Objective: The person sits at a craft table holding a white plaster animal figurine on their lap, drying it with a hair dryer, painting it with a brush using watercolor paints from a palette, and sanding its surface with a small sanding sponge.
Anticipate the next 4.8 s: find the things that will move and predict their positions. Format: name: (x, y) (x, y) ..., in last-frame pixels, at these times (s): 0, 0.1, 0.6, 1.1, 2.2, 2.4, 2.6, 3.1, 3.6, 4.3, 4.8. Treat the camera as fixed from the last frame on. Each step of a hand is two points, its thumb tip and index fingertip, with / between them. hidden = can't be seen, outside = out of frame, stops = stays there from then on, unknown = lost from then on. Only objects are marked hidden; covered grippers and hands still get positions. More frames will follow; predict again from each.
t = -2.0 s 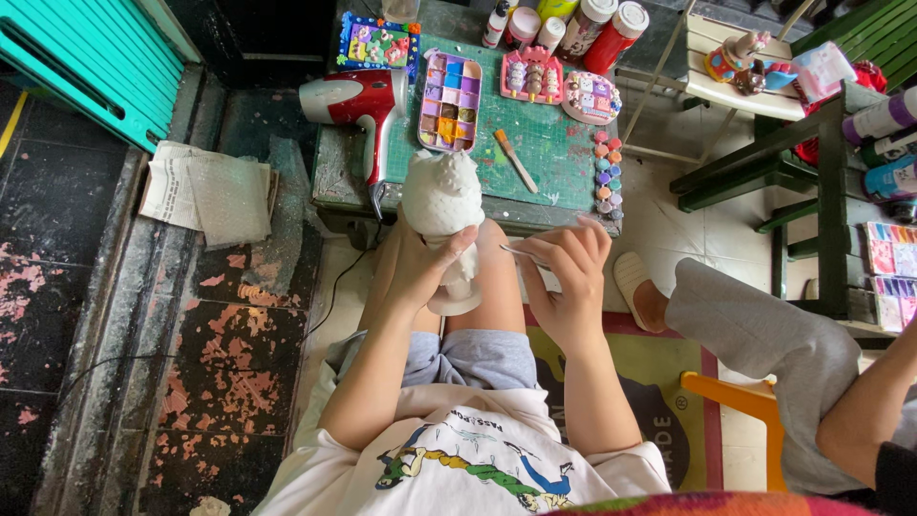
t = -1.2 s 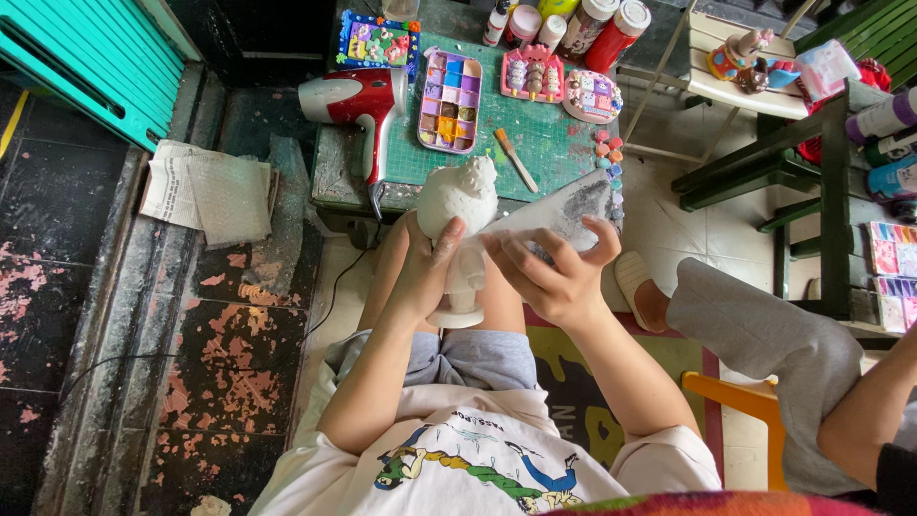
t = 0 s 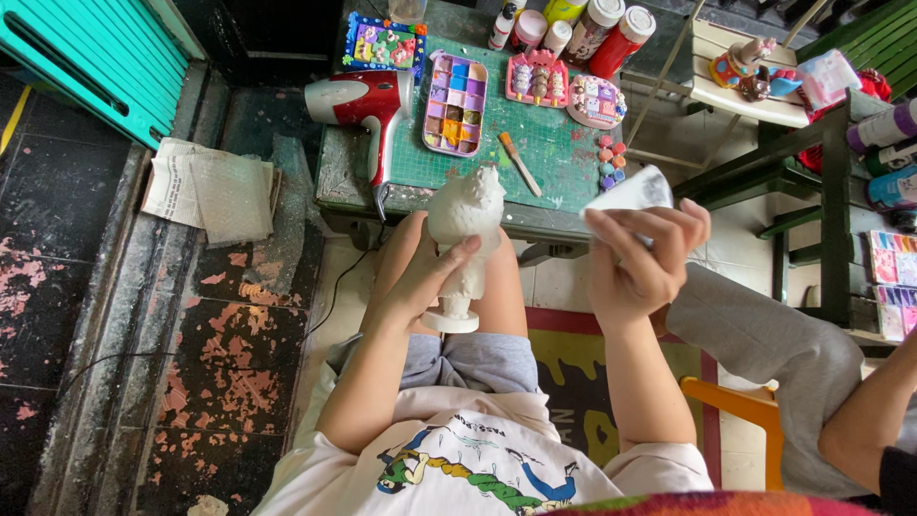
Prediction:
folded gray-white sandpaper: (635, 198) (643, 208) (583, 240) (580, 221) (575, 218) (589, 209) (622, 211) (582, 213) (633, 210) (583, 229) (594, 243)
left hand: (473, 237)/(458, 209) (479, 247)/(468, 210) (485, 261)/(468, 207) (495, 260)/(452, 206) (498, 260)/(443, 204) (499, 261)/(443, 203) (500, 260)/(439, 200) (502, 257)/(431, 200) (502, 263)/(430, 198) (491, 270)/(413, 192) (485, 258)/(409, 202)
right hand: (593, 229)/(586, 220) (615, 232)/(617, 222) (539, 269)/(535, 262) (510, 243)/(508, 241) (508, 242)/(500, 242) (516, 235)/(517, 242) (544, 232)/(542, 231) (510, 243)/(504, 239) (587, 233)/(581, 224) (542, 269)/(539, 265) (540, 282)/(539, 276)

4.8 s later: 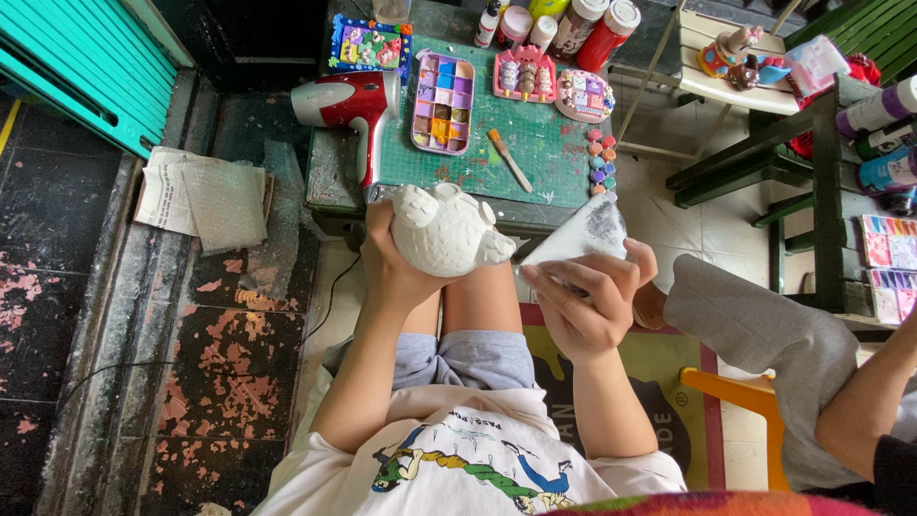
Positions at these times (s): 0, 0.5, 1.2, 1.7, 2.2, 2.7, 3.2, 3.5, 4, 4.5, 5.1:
white plaster figurine: (444, 236) (449, 237) (445, 236) (452, 253) (457, 277) (461, 279) (461, 278) (460, 278) (458, 279) (456, 277) (440, 295)
folded gray-white sandpaper: (583, 235) (585, 230) (623, 217) (602, 226) (609, 235) (559, 243) (553, 239) (592, 231) (588, 231) (546, 279) (543, 293)
left hand: (478, 255)/(398, 201) (472, 248)/(415, 200) (473, 254)/(400, 204) (469, 300)/(425, 207) (441, 306)/(488, 227) (441, 307)/(493, 239) (436, 303)/(493, 243) (433, 302)/(490, 246) (429, 297)/(488, 247) (430, 285)/(474, 224) (425, 277)/(473, 219)
right hand: (532, 277)/(529, 271) (526, 263)/(514, 250) (581, 246)/(572, 235) (578, 255)/(581, 249) (593, 255)/(601, 253) (502, 283)/(500, 279) (485, 277)/(496, 287) (548, 269)/(543, 262) (537, 276)/(533, 275) (500, 325)/(486, 315) (525, 326)/(517, 319)

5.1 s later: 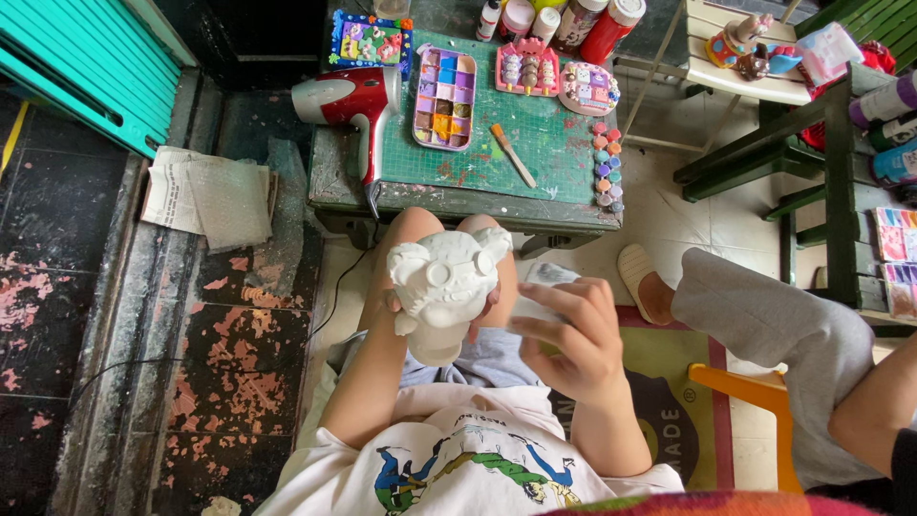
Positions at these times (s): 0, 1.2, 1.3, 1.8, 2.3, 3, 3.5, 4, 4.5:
white plaster figurine: (443, 291) (453, 195) (455, 197) (458, 207) (461, 215) (464, 221) (463, 220) (459, 218) (452, 214)
folded gray-white sandpaper: (546, 290) (529, 256) (527, 262) (525, 270) (520, 249) (523, 227) (520, 227) (519, 226) (529, 235)
left hand: (428, 274)/(476, 214) (413, 171)/(472, 163) (416, 172)/(476, 168) (415, 183)/(484, 185) (419, 191)/(488, 198) (424, 204)/(463, 201) (426, 207)/(467, 200) (422, 204)/(467, 196) (408, 193)/(479, 189)
right hand: (528, 322)/(519, 316) (538, 240)/(549, 212) (534, 248)/(544, 222) (530, 262)/(537, 248) (521, 251)/(516, 242) (495, 236)/(485, 228) (496, 236)/(483, 226) (500, 235)/(490, 227) (530, 242)/(521, 232)

